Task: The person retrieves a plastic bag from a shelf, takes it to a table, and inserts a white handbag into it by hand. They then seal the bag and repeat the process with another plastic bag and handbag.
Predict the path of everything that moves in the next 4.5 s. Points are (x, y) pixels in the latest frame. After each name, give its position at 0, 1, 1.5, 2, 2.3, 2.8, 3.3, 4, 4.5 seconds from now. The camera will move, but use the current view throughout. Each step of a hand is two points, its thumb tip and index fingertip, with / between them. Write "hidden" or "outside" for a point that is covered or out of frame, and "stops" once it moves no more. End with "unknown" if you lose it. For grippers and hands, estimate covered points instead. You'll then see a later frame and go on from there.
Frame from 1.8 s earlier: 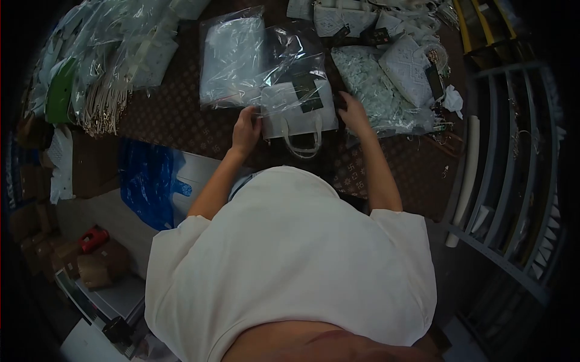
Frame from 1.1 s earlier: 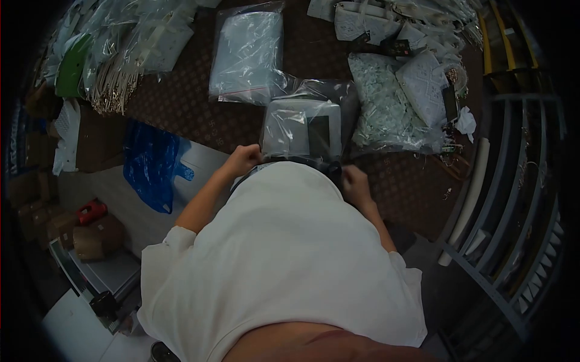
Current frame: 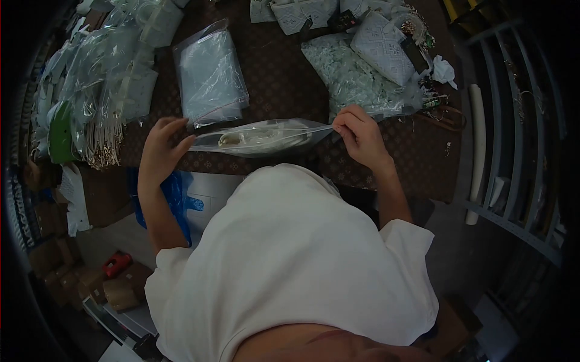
white handbag with dark tag: (263, 138) (247, 135) (273, 137) (271, 140) (270, 136) (119, 165) (113, 141) stops
clear plastic zip bag: (263, 137) (241, 134) (273, 134) (270, 138) (270, 135) (120, 162) (109, 141) stops
clear plastic zip bag: hidden hidden hidden hidden hidden hidden (192, 74) (205, 74) (235, 74)
left hand: (195, 139)/(195, 121) (315, 135)/(316, 131) (197, 144)/(198, 141) (215, 159)/(209, 132) (240, 151)/(236, 142) (105, 163)/(103, 167) (146, 121)/(144, 119) (215, 118)/(214, 116) (219, 31)/(207, 35)
right hand: (338, 127)/(338, 125) (341, 129)/(342, 127) (348, 118)/(349, 116) (343, 117)/(344, 117) (312, 105)/(309, 102) (286, 96)/(284, 90) (277, 104)/(277, 101) (289, 118)/(289, 114) (260, 125)/(269, 96)

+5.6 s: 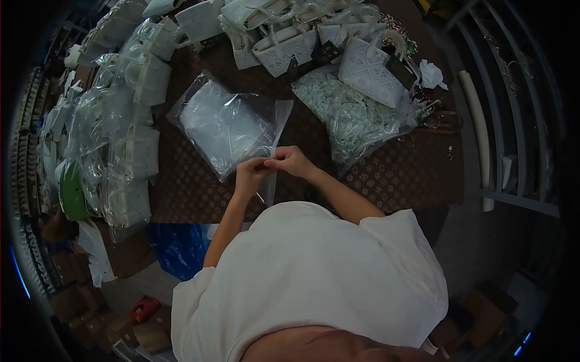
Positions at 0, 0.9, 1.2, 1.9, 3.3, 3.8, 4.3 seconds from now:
white handbag with dark tag: (373, 72) (373, 72) (373, 72) (359, 86) (256, 150) (242, 171) (263, 185)
clear plastic zip bag: (254, 140) (270, 142) (267, 141) (236, 143) (218, 159) (225, 166) (251, 175)
left hand: (273, 168)/(271, 161) (229, 149)/(228, 152) (208, 110)/(216, 114) (227, 123)/(224, 125) (229, 180)/(223, 176) (245, 207)/(243, 201) (247, 225)/(246, 223)
right hand: (268, 164)/(272, 166) (300, 123)/(303, 109) (284, 178)/(281, 168) (382, 98)/(389, 92) (261, 166)/(265, 167) (255, 211)/(250, 213) (295, 186)/(290, 172)

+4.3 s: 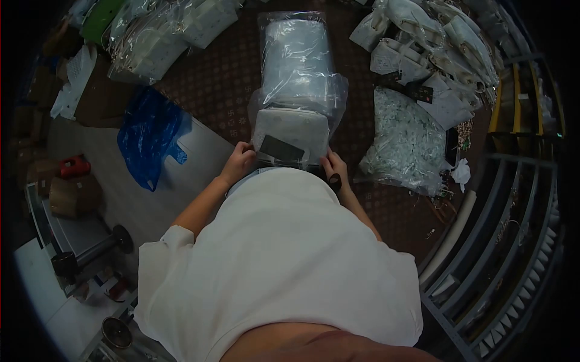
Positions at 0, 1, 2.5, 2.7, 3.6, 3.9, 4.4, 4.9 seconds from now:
white handbag with dark tag: (291, 136) (320, 159) (310, 143) (316, 144) (326, 151) (320, 150) stops
clear plastic zip bag: (295, 119) (317, 153) (300, 139) (305, 139) (323, 147) stops
left hand: (251, 157)/(253, 154) (256, 136)/(257, 129) (365, 169)/(367, 166) (374, 172)/(376, 169) (243, 121)/(246, 118) (240, 114)/(243, 114) (282, 135)/(290, 112) (303, 136)/(308, 133)
right hand: (320, 159)/(324, 145) (381, 175)/(380, 171) (381, 177)/(384, 176) (380, 174)/(383, 173) (390, 162)/(390, 163) (388, 166)/(388, 167) (376, 155)/(385, 146) (352, 159)/(357, 152)

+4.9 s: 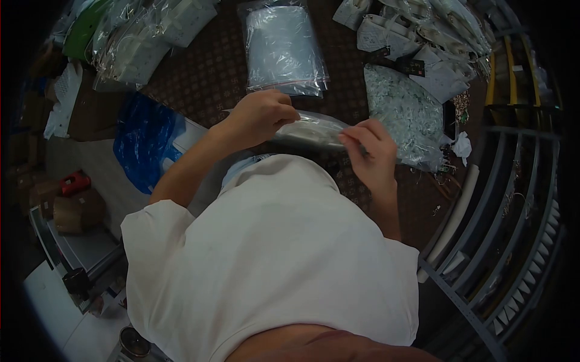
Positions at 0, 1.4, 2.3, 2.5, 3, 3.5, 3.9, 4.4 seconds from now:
white handbag with dark tag: (310, 133) (275, 112) (335, 42) (336, 47) (288, 88) (305, 120) (307, 124) (323, 138)
clear plastic zip bag: (310, 130) (273, 95) (336, 46) (336, 50) (288, 70) (306, 112) (304, 119) (293, 101)
left hand: (290, 120)/(295, 116) (232, 138)/(240, 118) (321, 42)/outside (324, 40)/outside (240, 113)/(243, 78) (251, 122)/(232, 66) (236, 88)/(239, 82) (349, 140)/(350, 137)
right hand: (344, 137)/(348, 129) (298, 94)/(290, 86) (335, 73)/(335, 71) (337, 75)/(337, 73) (347, 95)/(352, 87) (355, 133)/(362, 106) (365, 136)/(369, 134) (363, 143)/(366, 143)

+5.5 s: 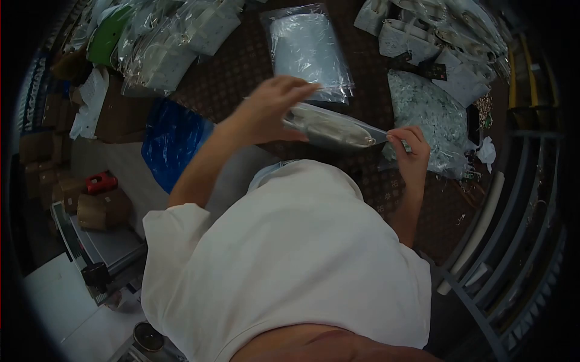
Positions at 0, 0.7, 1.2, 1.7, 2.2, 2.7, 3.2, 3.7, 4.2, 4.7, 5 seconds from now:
white handbag with dark tag: (333, 129) (181, 74) stops
clear plastic zip bag: (333, 128) (171, 72) stops
clear plastic zip bag: hidden (305, 54) (305, 54) (308, 50) (361, 79) (347, 64) (337, 91) (329, 91) (322, 78) (326, 91) (342, 81)
left hand: (301, 120)/(315, 91) (168, 67)/(164, 66) (323, 95)/(322, 87) (324, 87)/(320, 85) (396, 49)/(384, 46) outside/(329, 2) (329, 94)/(330, 82) (331, 114)/(333, 115) (293, 61)/(295, 64) (311, 70)/(310, 70) (322, 79)/(320, 77)
right hand: (391, 137)/(393, 133) (374, 122)/(374, 120) (345, 127)/(345, 125) (354, 128)/(354, 125) (349, 113)/(363, 98) (356, 99)/(361, 92) (356, 103)/(350, 109) (337, 110)/(337, 114) (345, 121)/(349, 123) (364, 91)/(377, 84) (388, 80)/(396, 74)

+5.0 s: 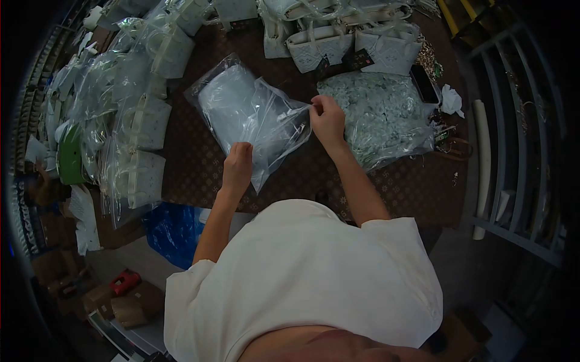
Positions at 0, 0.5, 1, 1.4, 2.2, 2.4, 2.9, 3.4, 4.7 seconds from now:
white handbag with dark tag: (295, 7) (295, 7) (281, 8) (296, 101) (256, 141) (260, 132) (264, 126) (259, 130) (273, 199)
clear plastic zip bag: (272, 129) (211, 108) (189, 92) (206, 106) (196, 136) (198, 120) (202, 124) (220, 147) (278, 197)
left hand: (249, 146)/(247, 144) (158, 107)/(163, 109) (146, 100)/(147, 102) (195, 92)/(193, 90) (238, 125)/(235, 122) (252, 134)/(250, 130) (261, 150)/(257, 149) (271, 145)/(270, 141) (206, 211)/(206, 208)
right hand: (310, 107)/(315, 97) (283, 78)/(276, 76) (289, 19)/(284, 18) (327, 127)/(316, 127) (274, 166)/(274, 163) (270, 169)/(271, 167) (278, 174)/(272, 166) (277, 176)/(271, 169) (355, 173)/(353, 169)

